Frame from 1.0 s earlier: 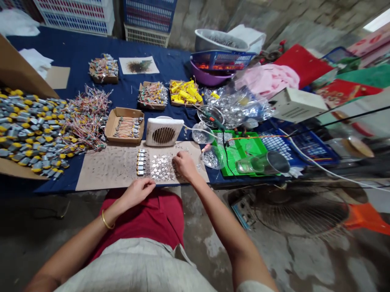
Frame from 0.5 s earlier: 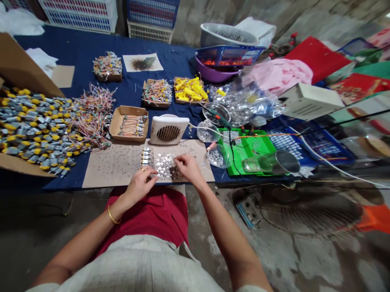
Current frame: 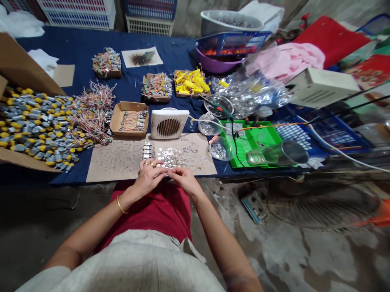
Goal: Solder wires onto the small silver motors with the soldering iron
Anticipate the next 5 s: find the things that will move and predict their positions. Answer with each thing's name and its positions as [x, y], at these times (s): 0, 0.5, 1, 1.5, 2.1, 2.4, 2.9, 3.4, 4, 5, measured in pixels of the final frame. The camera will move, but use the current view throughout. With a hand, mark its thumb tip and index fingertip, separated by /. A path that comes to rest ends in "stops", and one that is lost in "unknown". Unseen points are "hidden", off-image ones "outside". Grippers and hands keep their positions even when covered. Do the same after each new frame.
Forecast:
small silver discs: [168, 157] [172, 160] [173, 161] [171, 161] [164, 159] [167, 161] [169, 161] [171, 161] [168, 161] [176, 162]
left hand: [165, 174]/[167, 173] [166, 160]/[166, 161] [163, 159]/[164, 160] [160, 165]/[160, 165] [155, 174]/[157, 172] [155, 173]/[156, 172] [158, 173]/[159, 171] [159, 170]/[160, 169] [161, 165]/[162, 164] [174, 154]/[173, 157]
right hand: [167, 173]/[169, 176] [183, 170]/[180, 174] [188, 149]/[186, 151] [186, 152]/[184, 153] [165, 172]/[166, 175] [178, 167]/[177, 167] [185, 162]/[184, 163] [192, 155]/[192, 155] [174, 157]/[175, 160] [187, 153]/[187, 154]

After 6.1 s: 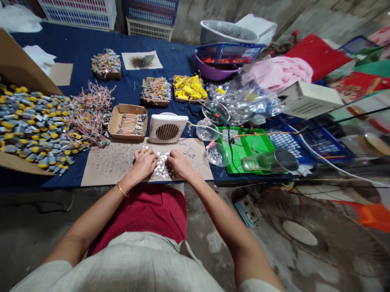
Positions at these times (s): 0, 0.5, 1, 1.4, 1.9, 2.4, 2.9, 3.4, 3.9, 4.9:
small silver discs: [161, 165] [165, 168] [165, 167] [170, 166] [169, 166] [166, 165] [164, 163] stops
left hand: [157, 160]/[158, 161] [165, 156]/[165, 160] [165, 156]/[165, 159] [165, 156]/[165, 158] [166, 152]/[165, 153] [156, 154]/[156, 154] [162, 188]/[162, 187] [160, 182]/[158, 189] [151, 180]/[152, 177] [156, 180]/[156, 176]
right hand: [169, 161]/[168, 165] [172, 159]/[172, 163] [173, 159]/[171, 161] [192, 164]/[190, 166] [184, 163]/[183, 166] [180, 153]/[179, 156] [161, 192]/[156, 188] [159, 185]/[155, 183] [164, 175]/[160, 171] [166, 173]/[164, 174]

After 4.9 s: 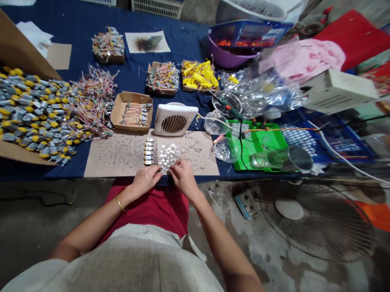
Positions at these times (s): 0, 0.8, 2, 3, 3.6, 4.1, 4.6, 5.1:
left hand: [161, 173]/[161, 170] [160, 175]/[160, 170] [160, 174]/[160, 170] [159, 173]/[161, 170] [159, 175]/[161, 173] [163, 179]/[164, 175] [162, 180]/[164, 176] [182, 175]/[179, 178]
right hand: [171, 167]/[169, 168] [194, 153]/[193, 156] [191, 159]/[190, 162] [189, 150]/[189, 152] [193, 166]/[193, 168] [209, 162]/[207, 162] [200, 151]/[199, 153] [182, 176]/[180, 174]

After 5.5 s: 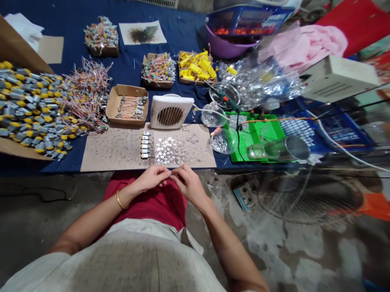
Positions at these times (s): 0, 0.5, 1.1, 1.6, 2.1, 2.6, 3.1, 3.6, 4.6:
small silver discs: [166, 151] [166, 151] [166, 151] [166, 151] [175, 154] [176, 155] [176, 154] [170, 153] [164, 153]
left hand: [175, 173]/[171, 179] [173, 178]/[172, 182] [171, 183]/[172, 187] [170, 180]/[173, 184] [173, 146]/[175, 145] [187, 138]/[185, 140] [183, 139]/[180, 139] [160, 141]/[160, 144] [152, 139]/[152, 140]
right hand: [173, 175]/[171, 177] [189, 165]/[187, 166] [196, 146]/[194, 146] [193, 150]/[190, 151] [191, 140]/[191, 142] [191, 144]/[190, 146] [192, 137]/[193, 139] [182, 136]/[183, 137] [168, 136]/[169, 138]

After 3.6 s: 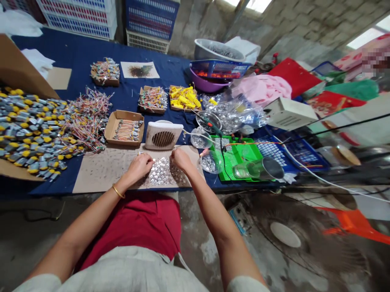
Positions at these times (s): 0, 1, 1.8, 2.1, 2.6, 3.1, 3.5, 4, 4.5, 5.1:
small silver discs: [161, 172] [156, 172] [163, 172] [161, 171] [161, 171] [161, 171] [151, 172] [162, 171] [160, 170] [154, 170]
left hand: [152, 161]/[152, 164] [145, 159]/[145, 160] [157, 157]/[156, 157] [153, 158]/[153, 157] [147, 162]/[148, 161] [144, 163]/[145, 161] [146, 161]/[147, 160] [151, 161]/[152, 161] [146, 157]/[146, 157] [149, 155]/[150, 156]
right hand: [173, 156]/[173, 157] [160, 156]/[161, 158] [180, 147]/[180, 147] [179, 151]/[177, 152] [182, 152]/[178, 153] [172, 152]/[171, 154] [151, 158]/[152, 161] [185, 154]/[184, 156] [171, 152]/[170, 154] [158, 152]/[157, 155]

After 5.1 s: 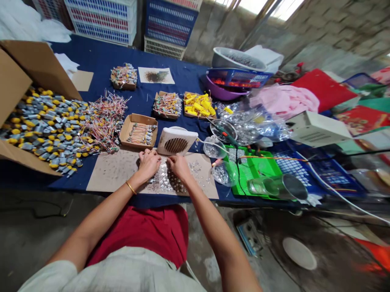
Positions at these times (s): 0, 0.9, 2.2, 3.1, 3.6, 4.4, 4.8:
small silver discs: [163, 176] [171, 177] [178, 180] [174, 178] [174, 177] [178, 181] [177, 181]
left hand: [160, 161]/[161, 162] [162, 160]/[162, 161] [179, 166]/[177, 168] [164, 171]/[163, 172] [164, 188]/[163, 189] [176, 168]/[175, 170] [175, 166]/[176, 170]
right hand: [169, 159]/[168, 161] [189, 166]/[186, 167] [194, 165]/[193, 166] [187, 170]/[187, 172] [200, 169]/[198, 171] [192, 170]/[192, 171] [190, 172]/[189, 174]

